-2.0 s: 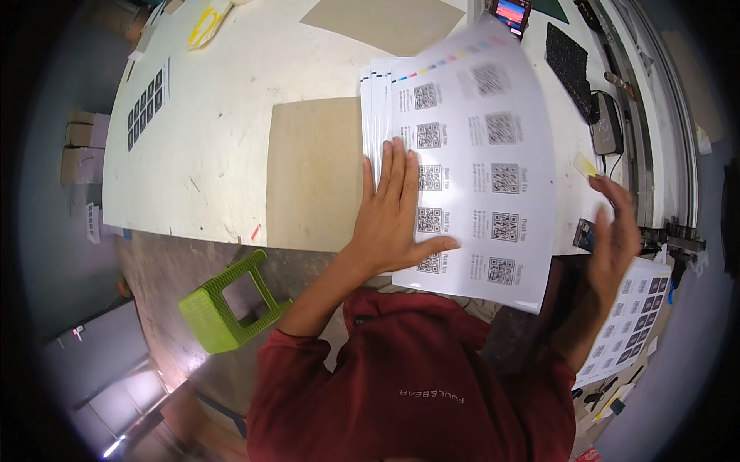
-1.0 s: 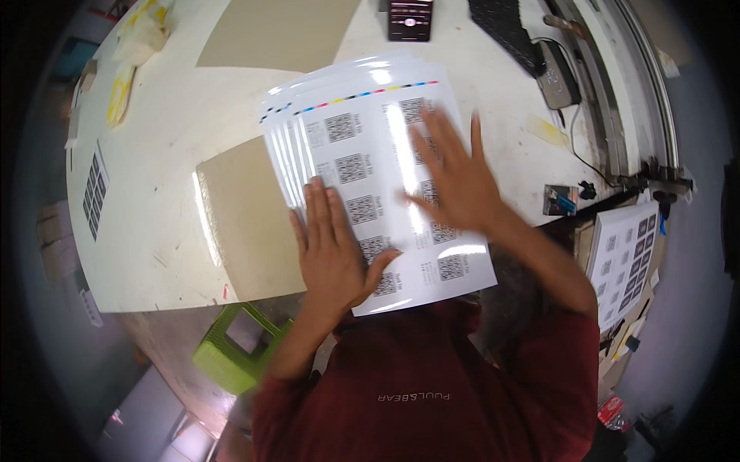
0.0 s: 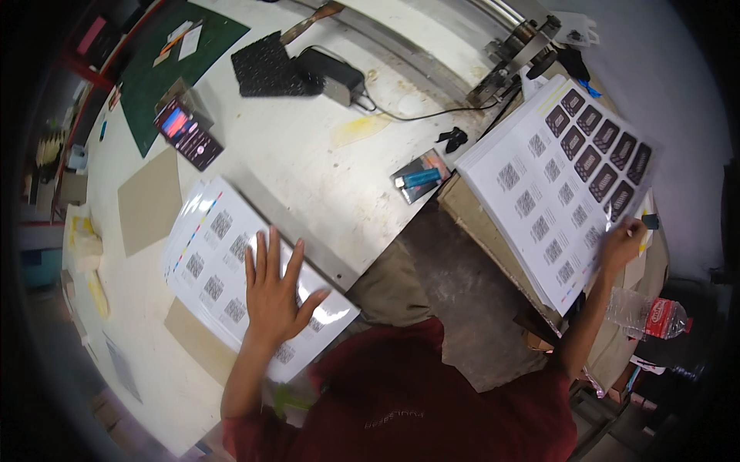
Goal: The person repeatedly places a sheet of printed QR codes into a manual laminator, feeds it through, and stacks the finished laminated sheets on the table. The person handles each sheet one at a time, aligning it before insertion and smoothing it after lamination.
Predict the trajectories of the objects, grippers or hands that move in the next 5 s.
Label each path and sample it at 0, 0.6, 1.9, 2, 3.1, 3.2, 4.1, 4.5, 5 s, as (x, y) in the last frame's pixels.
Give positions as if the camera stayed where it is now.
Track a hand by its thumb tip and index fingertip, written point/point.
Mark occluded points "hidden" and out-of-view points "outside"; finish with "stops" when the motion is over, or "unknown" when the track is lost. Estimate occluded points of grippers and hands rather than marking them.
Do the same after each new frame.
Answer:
glossy QR code sheet: (567, 185) (635, 0) (161, 102) (145, 136) (261, 286) (261, 286) (261, 286) (262, 280) (269, 287)
small tan cardboard sheet: (148, 202) (148, 202) (148, 202) (148, 202) (147, 209) (147, 210) (146, 208) (106, 165) (254, 258)
left hand: (325, 290)/(297, 242) (378, 166)/(370, 101) (54, 244)/(71, 190) (50, 282)/(61, 216) (204, 364)/(186, 366) (222, 369)/(192, 369) (217, 364)/(182, 361) (198, 331)/(163, 319) (198, 291)/(182, 275)
right hand: (628, 217)/(635, 225) (649, 47)/(651, 44) (379, 3)/outside outside (180, 219)/(167, 199) (184, 222)/(163, 200) (186, 196)/(161, 200) (118, 143)/(97, 124) (323, 247)/(316, 204)

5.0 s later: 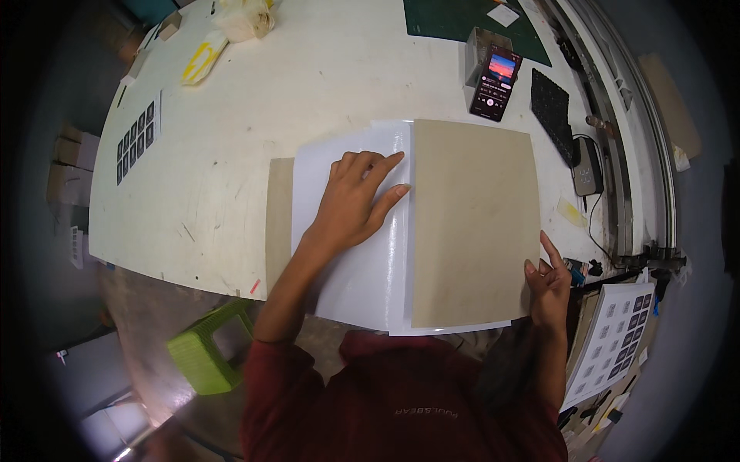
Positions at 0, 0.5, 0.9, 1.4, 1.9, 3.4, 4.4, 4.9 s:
stack of folded glossy QR code sheets: (490, 242) (490, 242) (490, 242) (490, 242) (490, 242) (490, 242) (490, 242) (467, 236)
glossy QR code sheet: (399, 237) (395, 238) (394, 238) (393, 250) (389, 243) (456, 233) (412, 221) (420, 223)
small tan cardboard sheet: (476, 222) (469, 226) (468, 228) (466, 227) (463, 228) hidden hidden hidden
left hand: (401, 189)/(397, 158) (407, 195)/(406, 164) (408, 196)/(406, 165) (420, 232)/(404, 165) (416, 234)/(401, 163) (460, 287)/(423, 216) (490, 246)/(494, 187) (442, 136)/(392, 138)
right hand: (525, 265)/(537, 234) (520, 268)/(533, 238) (520, 269)/(532, 239) (518, 268)/(531, 239) (479, 282)/(494, 252) (444, 177)/(465, 134) (458, 325)/(475, 282) (464, 343)/(474, 324)

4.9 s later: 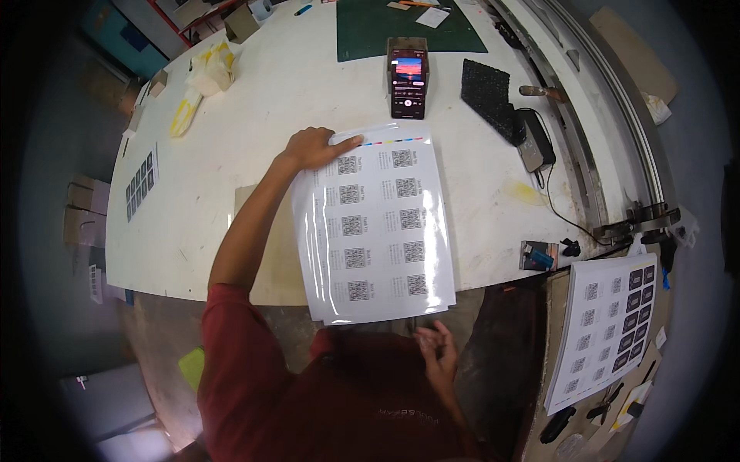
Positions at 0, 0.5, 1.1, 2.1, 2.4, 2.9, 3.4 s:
stack of folded glossy QR code sheets: (373, 228) (373, 260) (354, 303) (330, 269) (333, 269) (329, 258) (332, 247)
glossy QR code sheet: (379, 231) (382, 256) (359, 322) hidden hidden hidden hidden
left hand: (361, 145)/(329, 156) (312, 214)/(285, 231) (270, 323)/(267, 279) (221, 296)/(208, 236) (213, 261)/(210, 235) (211, 272)/(212, 224) (241, 286)/(226, 226)
right hand: (422, 342)/(436, 322) (444, 331)/(438, 307) (442, 354)/(448, 311) (408, 299)/(429, 173) (431, 211)/(435, 177) (409, 273)/(435, 178) (403, 277)/(431, 181)

